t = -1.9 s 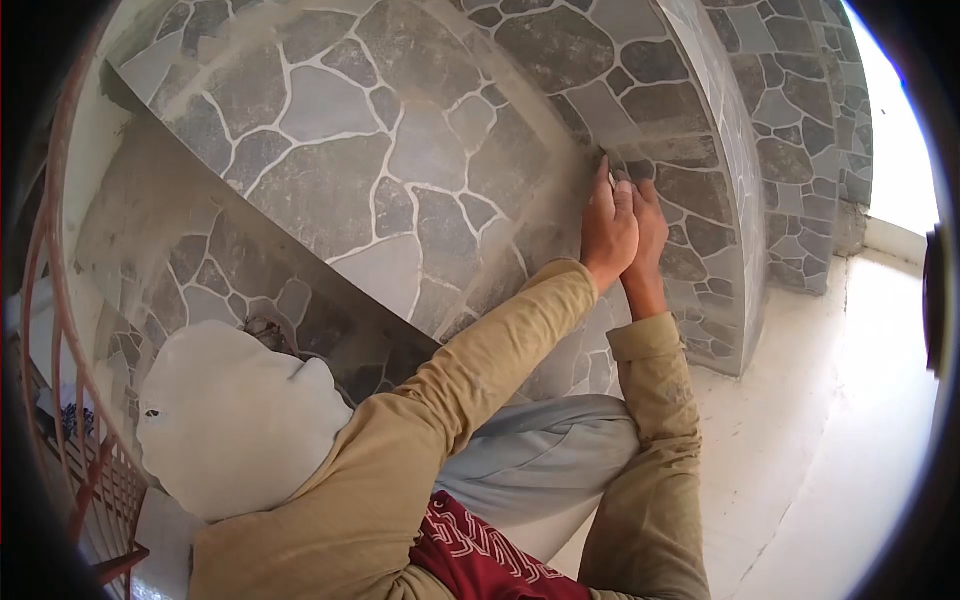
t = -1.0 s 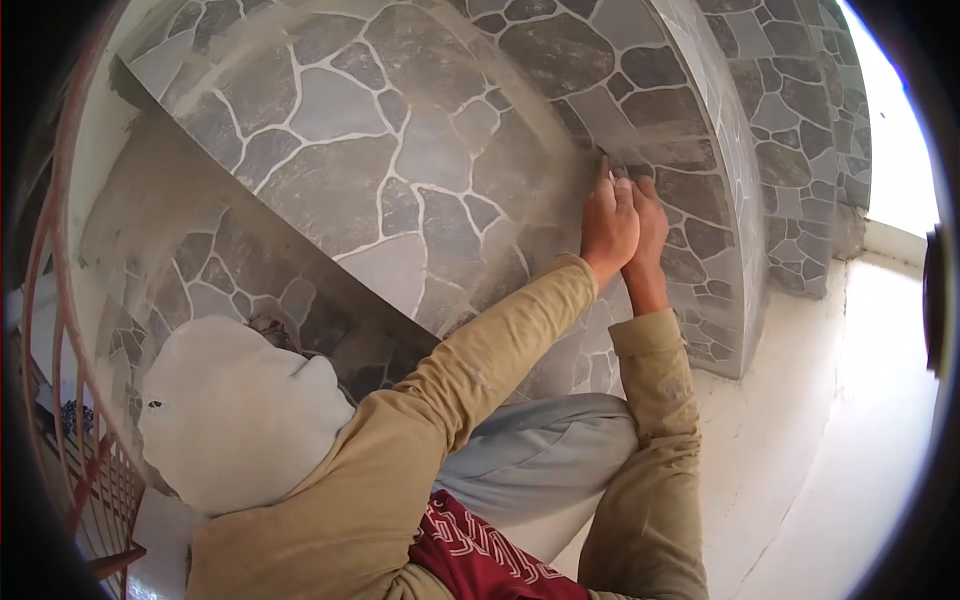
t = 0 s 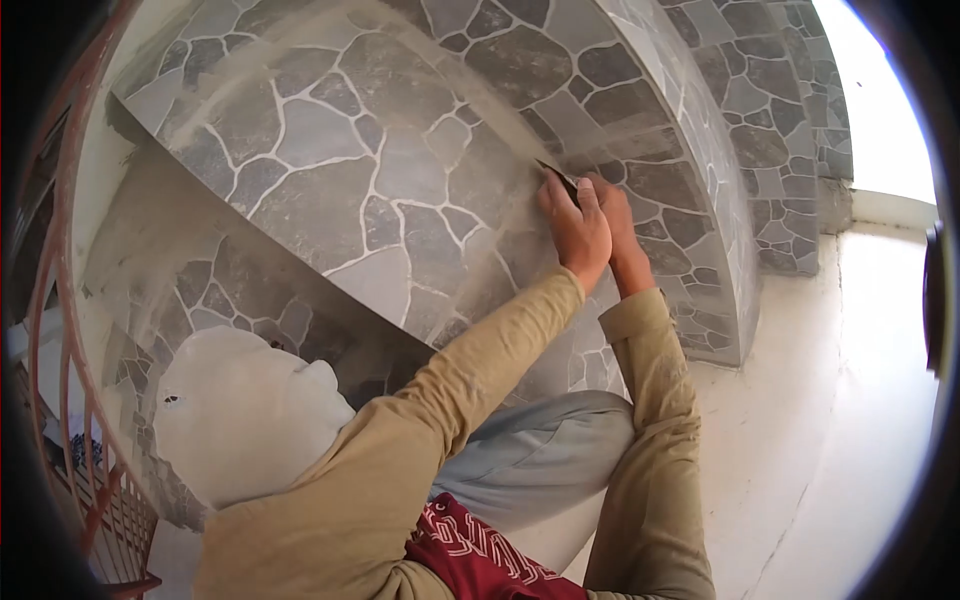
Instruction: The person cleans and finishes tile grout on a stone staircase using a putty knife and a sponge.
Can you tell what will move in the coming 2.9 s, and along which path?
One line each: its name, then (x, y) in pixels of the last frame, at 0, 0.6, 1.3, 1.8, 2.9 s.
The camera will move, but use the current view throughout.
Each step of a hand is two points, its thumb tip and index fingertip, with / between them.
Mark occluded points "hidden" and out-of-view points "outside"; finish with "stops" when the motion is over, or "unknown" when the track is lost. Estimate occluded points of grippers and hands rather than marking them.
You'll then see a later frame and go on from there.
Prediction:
metal putty knife with pale handle: (566, 183) (618, 139) (643, 142) (652, 205) (640, 183)
left hand: (589, 178)/(569, 164) (630, 163)/(621, 147) (654, 159)/(642, 131) outside outside
right hand: (576, 190)/(576, 192) (609, 169)/(612, 149) (629, 169)/(630, 165) (644, 202)/(642, 214) (641, 171)/(632, 182)

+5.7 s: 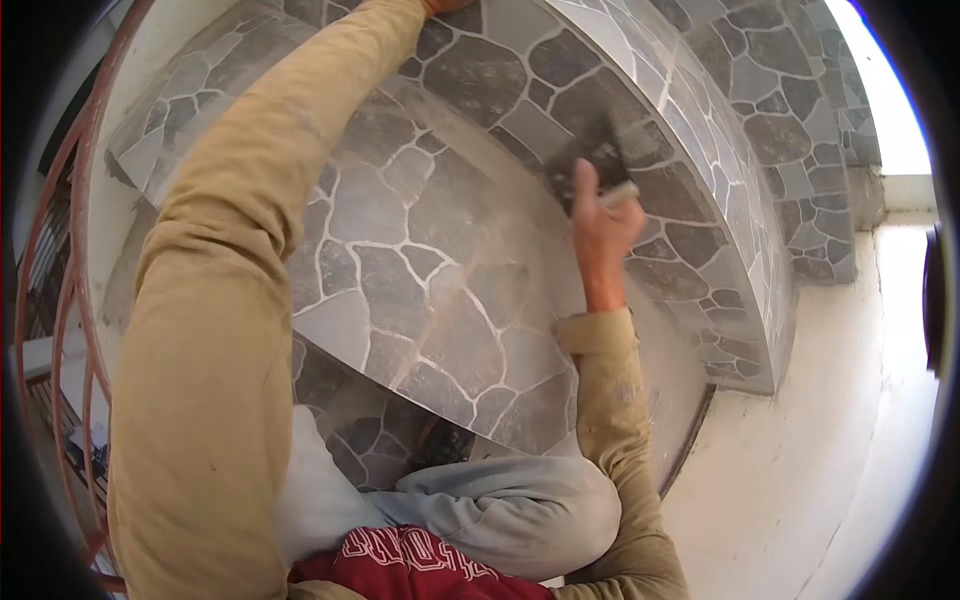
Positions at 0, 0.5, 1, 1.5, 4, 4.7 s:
metal putty knife with pale handle: (594, 169) (585, 187) (592, 188) (596, 190) hidden (629, 81)
right hand: (568, 168)/(580, 183) (576, 199)/(581, 205) (582, 194)/(586, 199) (578, 188)/(581, 187) unknown

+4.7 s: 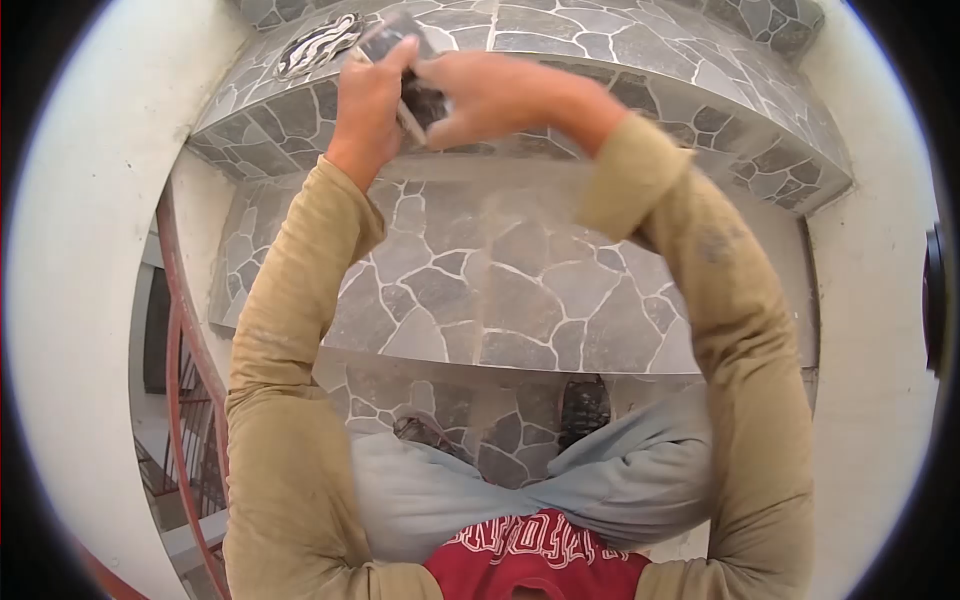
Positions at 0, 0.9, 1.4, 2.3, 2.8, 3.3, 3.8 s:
metal putty knife with pale handle: (406, 75) (474, 112) (480, 124) (461, 128) (494, 129) (451, 123) (474, 112)
left hand: (406, 31)/(412, 35) (482, 98)/(470, 97) (492, 122)/(481, 119) (487, 122)/(469, 128) (500, 130)/(482, 128) (485, 123)/(460, 126) (479, 111)/(458, 117)
right hand: (427, 109)/(426, 89) (626, 23)/(628, 27) (620, 24)/(624, 29) (621, 25)/(625, 29) (623, 25)/(626, 32) (621, 22)/(623, 24) (615, 20)/(619, 24)

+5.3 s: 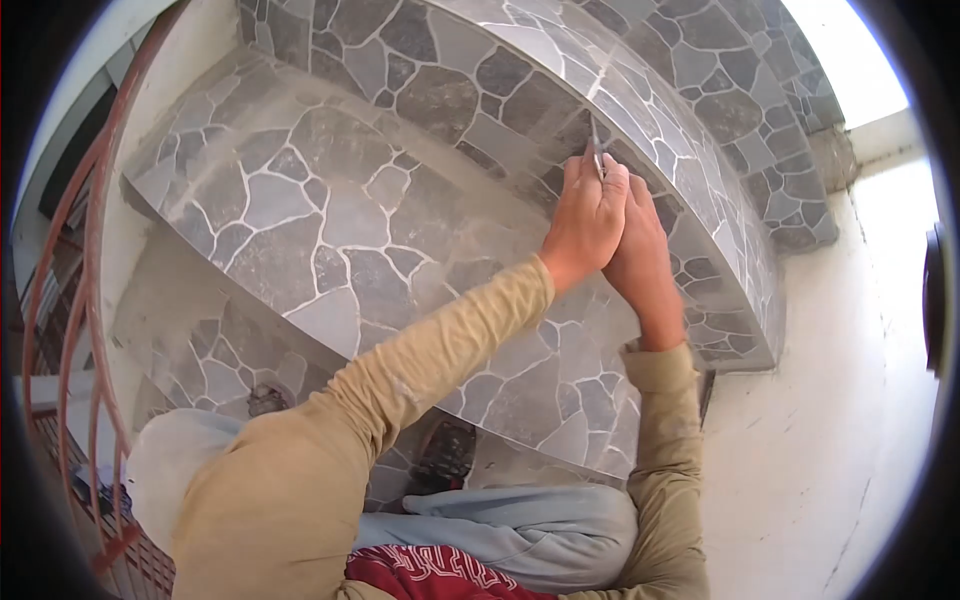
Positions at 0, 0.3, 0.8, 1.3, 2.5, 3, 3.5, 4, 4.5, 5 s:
metal putty knife with pale handle: (597, 154) (617, 155) (593, 167) (618, 152) (538, 186) (532, 207) (715, 270) (671, 229) (728, 318) (731, 299)
left hand: (612, 166)/(612, 168) (623, 168)/(590, 147) (621, 174)/(589, 144) (636, 165)/(596, 138) (566, 177)/(562, 194) (548, 192)/(539, 195) (476, 3)/outside (477, 37)/outside (464, 33)/outside outside
right hand: (590, 216)/(600, 164) (592, 201)/(605, 165) (585, 192)/(595, 176) (594, 190)/(598, 175) (556, 214)/(556, 199) (552, 229)/(555, 220) (686, 267)/(678, 275) (665, 241)/(674, 236) (713, 315)/(722, 315) (712, 287)/(737, 301)

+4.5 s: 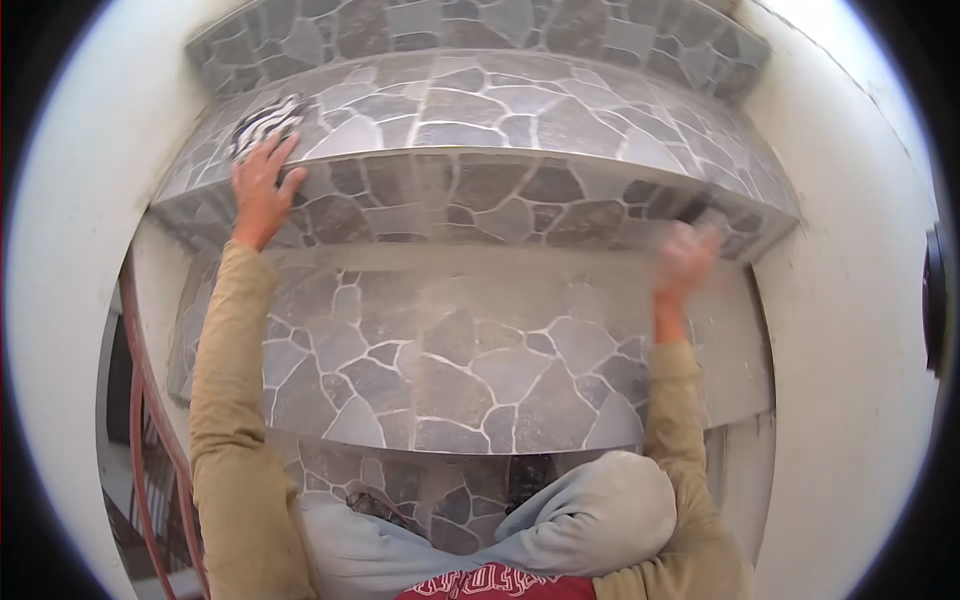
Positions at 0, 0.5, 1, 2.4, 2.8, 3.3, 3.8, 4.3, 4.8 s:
metal putty knife with pale handle: (701, 216) (685, 197) (700, 198) (610, 184) (596, 178) (562, 197) (676, 195) (658, 190) (659, 194)
left hand: (303, 170)/(294, 136) (308, 110)/(315, 96) (356, 121)/(375, 97) (407, 168)/(453, 112) (408, 167)/(453, 112) (411, 167)/(455, 111) (415, 167)/(457, 111) unknown
right hand: (681, 225)/(694, 217) (658, 200)/(694, 193) (679, 192)/(697, 191) (570, 191)/(620, 181) (576, 189)/(618, 179) (561, 199)/(597, 181) (651, 204)/(680, 196) (638, 204)/(672, 194) (645, 203)/(682, 200)

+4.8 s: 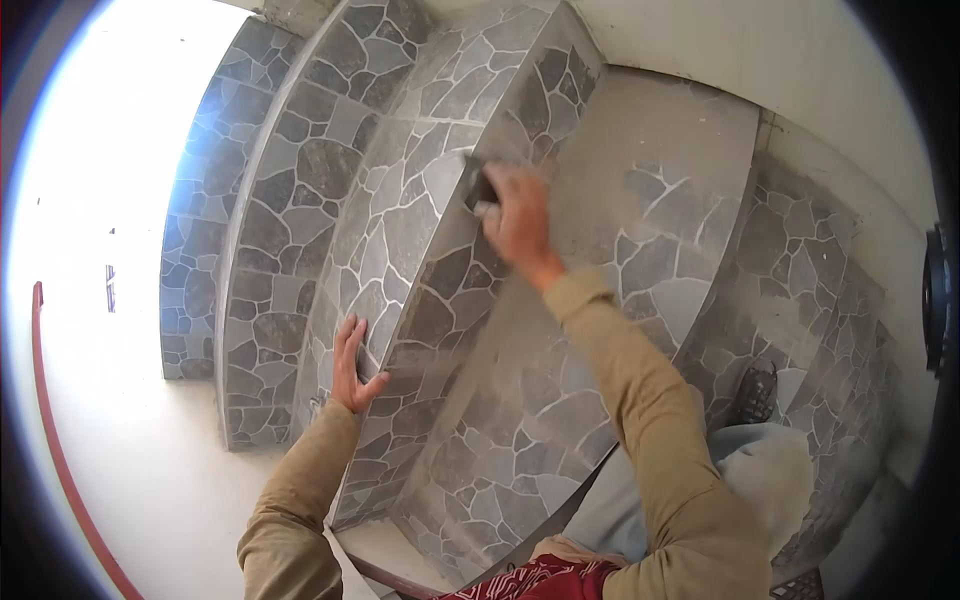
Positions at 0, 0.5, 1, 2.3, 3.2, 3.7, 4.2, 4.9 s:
metal putty knife with pale handle: (480, 186) (494, 155) (462, 192) (518, 185) (511, 178) (486, 198) (508, 199) (473, 239)
right hand: (486, 200)/(491, 166) (488, 183)/(488, 147) (486, 186)/(483, 155) (504, 169)/(511, 171) (509, 151)/(522, 164) (483, 185)/(500, 191) (488, 196)/(502, 209) (465, 222)/(481, 235)

